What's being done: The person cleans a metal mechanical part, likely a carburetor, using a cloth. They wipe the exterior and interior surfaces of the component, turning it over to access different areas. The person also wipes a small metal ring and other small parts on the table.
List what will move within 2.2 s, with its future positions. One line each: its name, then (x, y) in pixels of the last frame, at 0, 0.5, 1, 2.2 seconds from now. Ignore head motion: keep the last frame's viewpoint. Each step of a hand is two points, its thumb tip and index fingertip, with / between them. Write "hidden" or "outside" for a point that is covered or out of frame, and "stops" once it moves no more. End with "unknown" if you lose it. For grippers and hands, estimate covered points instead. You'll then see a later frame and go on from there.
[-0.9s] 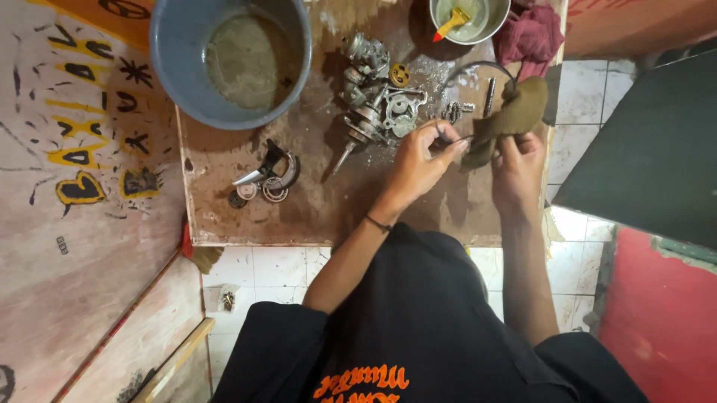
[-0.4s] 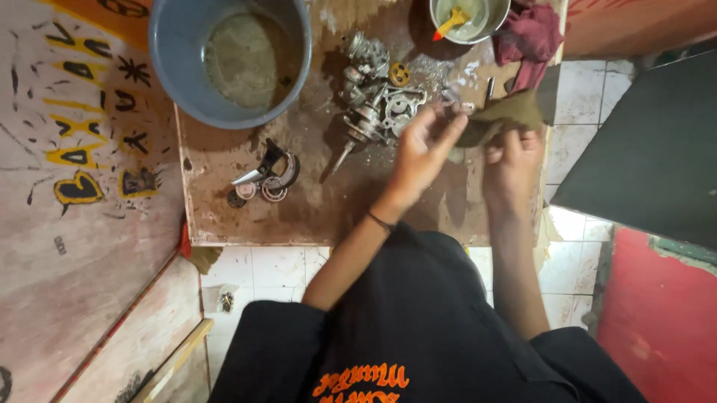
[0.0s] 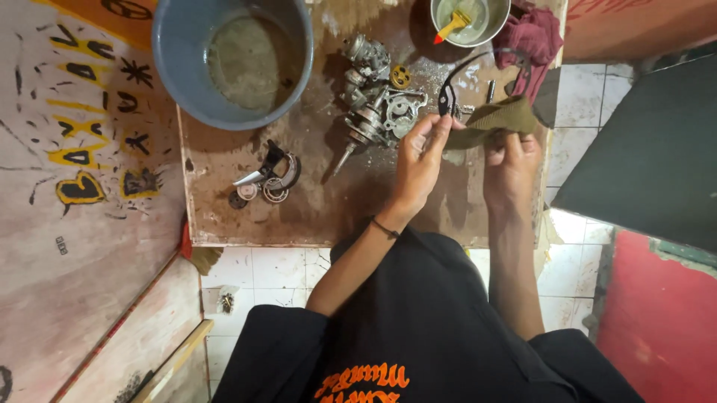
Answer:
black ring-shaped gasket: (484, 91) (443, 62) (474, 97) (479, 106)
olive green cloth: (501, 121) (551, 111) (507, 117) (518, 118)
left hand: (447, 121)/(458, 130) (402, 92)/(416, 103) (437, 113)/(442, 129) (445, 138)/(444, 142)
right hand: (505, 127)/(505, 122) (550, 125)/(549, 109) (512, 115)/(510, 103) (536, 111)/(531, 100)

